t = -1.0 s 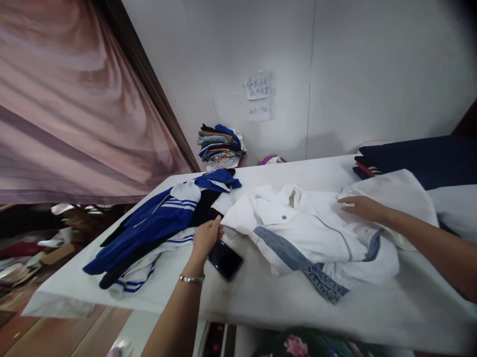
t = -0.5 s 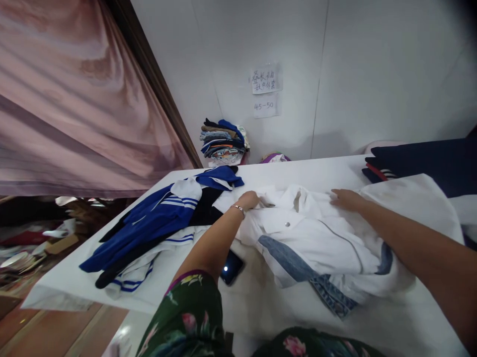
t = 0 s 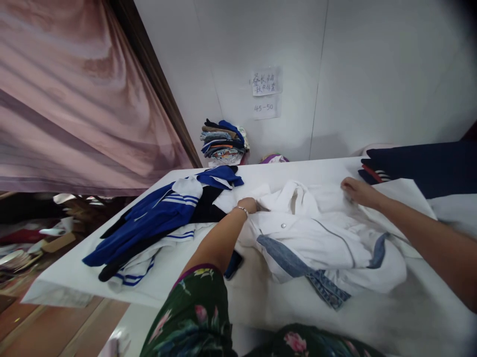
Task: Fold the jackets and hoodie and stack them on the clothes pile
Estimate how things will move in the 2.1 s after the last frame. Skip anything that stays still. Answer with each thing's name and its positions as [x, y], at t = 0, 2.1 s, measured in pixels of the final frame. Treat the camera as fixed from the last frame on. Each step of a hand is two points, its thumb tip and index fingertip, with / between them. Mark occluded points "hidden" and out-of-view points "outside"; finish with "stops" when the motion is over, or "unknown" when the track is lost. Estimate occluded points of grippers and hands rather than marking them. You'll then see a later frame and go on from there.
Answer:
white hooded jacket with denim trim: [319, 238] [305, 197]
right hand: [343, 187]/[344, 190] outside/[468, 54]

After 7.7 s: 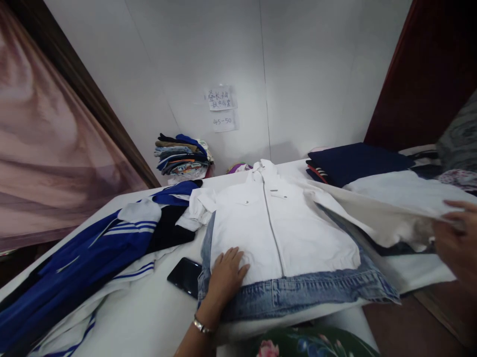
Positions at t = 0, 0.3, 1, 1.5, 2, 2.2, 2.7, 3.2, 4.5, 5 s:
white hooded jacket with denim trim: [276, 236] [273, 234] [275, 236] [276, 233] [265, 237] [263, 239] [260, 240] [260, 234] [258, 233] [257, 229]
left hand: [244, 266]/[243, 254] [244, 263]/[247, 252] [264, 199]/[264, 194] [250, 121]/[259, 120] [225, 135]/[228, 135] [219, 140]/[222, 139] [222, 148]/[221, 141] [291, 258]/[301, 249] [306, 269]/[302, 248] [301, 269]/[304, 254]

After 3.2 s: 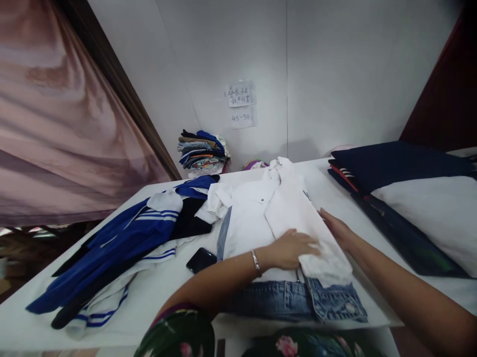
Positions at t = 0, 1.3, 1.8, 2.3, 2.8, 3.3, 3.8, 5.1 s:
white hooded jacket with denim trim: [276, 233] [273, 232] [272, 227] [273, 230] [273, 233] [272, 233] [275, 233] [287, 230]
left hand: [308, 262]/[320, 254] [324, 275]/[321, 252] [318, 274]/[322, 259] [322, 277]/[321, 254] [323, 273]/[322, 251] [323, 274]/[323, 254] [321, 271]/[321, 250] [327, 268]/[328, 251]
right hand: [313, 214]/[304, 216] [296, 166]/[294, 174] unknown

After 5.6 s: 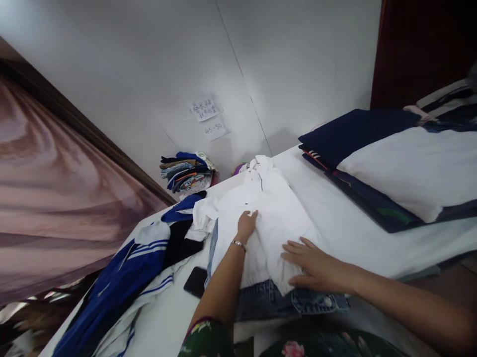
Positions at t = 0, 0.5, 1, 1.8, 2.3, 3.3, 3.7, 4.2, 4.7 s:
left hand: [255, 212]/[251, 212] [253, 211]/[252, 210] [292, 227]/[286, 214] [292, 228]/[286, 214] [268, 215]/[262, 208] [269, 217]/[262, 209] [268, 213]/[261, 207] [285, 238]/[278, 223] [232, 219]/[228, 215]
right hand: [290, 278]/[280, 252] [294, 311]/[279, 271] [274, 209]/[273, 196] [270, 193]/[272, 186] [268, 199]/[269, 192] [286, 266]/[279, 245] [286, 271]/[280, 248] [295, 306]/[281, 279] [292, 282]/[280, 260]

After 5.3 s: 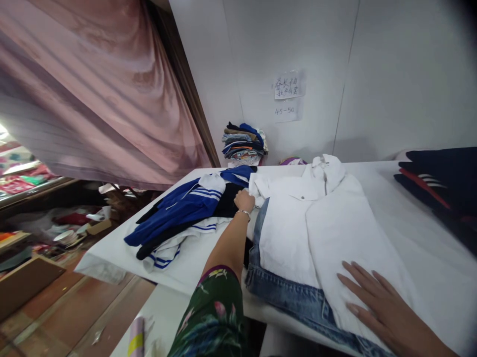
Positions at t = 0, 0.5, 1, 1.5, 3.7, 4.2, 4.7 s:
white hooded jacket with denim trim: [317, 241] [314, 237] [314, 256] [315, 245] [342, 242] [342, 239] [336, 246]
left hand: [250, 197]/[248, 194] [245, 149]/[250, 140] [315, 155]/[313, 148] [266, 224]/[261, 218] [302, 216]/[313, 225] [307, 220]/[304, 221] [305, 184]/[301, 190]
right hand: [351, 311]/[335, 277] [367, 291]/[353, 254] [303, 182]/[298, 170] [341, 121]/[328, 119] [358, 290]/[326, 285] [376, 263]/[343, 241] [350, 204]/[350, 204]

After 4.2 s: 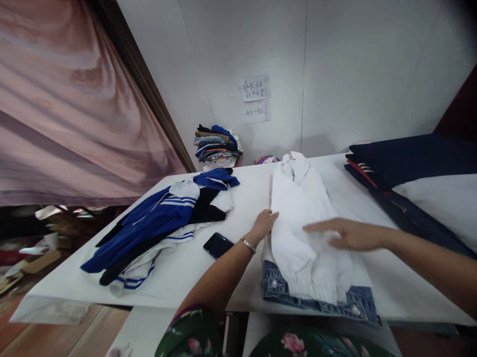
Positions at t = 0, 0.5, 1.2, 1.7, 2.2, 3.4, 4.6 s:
white hooded jacket with denim trim: [306, 226] [305, 232] [308, 230] [310, 231] [308, 227] [303, 231] [267, 229]
left hand: [278, 214]/[276, 215] [276, 182]/[273, 188] [283, 176]/[279, 173] [290, 188]/[286, 183] [274, 223]/[264, 222] [271, 250]/[257, 225] [206, 236]/[217, 216]
right hand: [328, 240]/[305, 227] [313, 195]/[313, 195] [304, 200]/[304, 189] [299, 210]/[300, 199] [304, 209]/[302, 199] [339, 265]/[335, 239] unknown

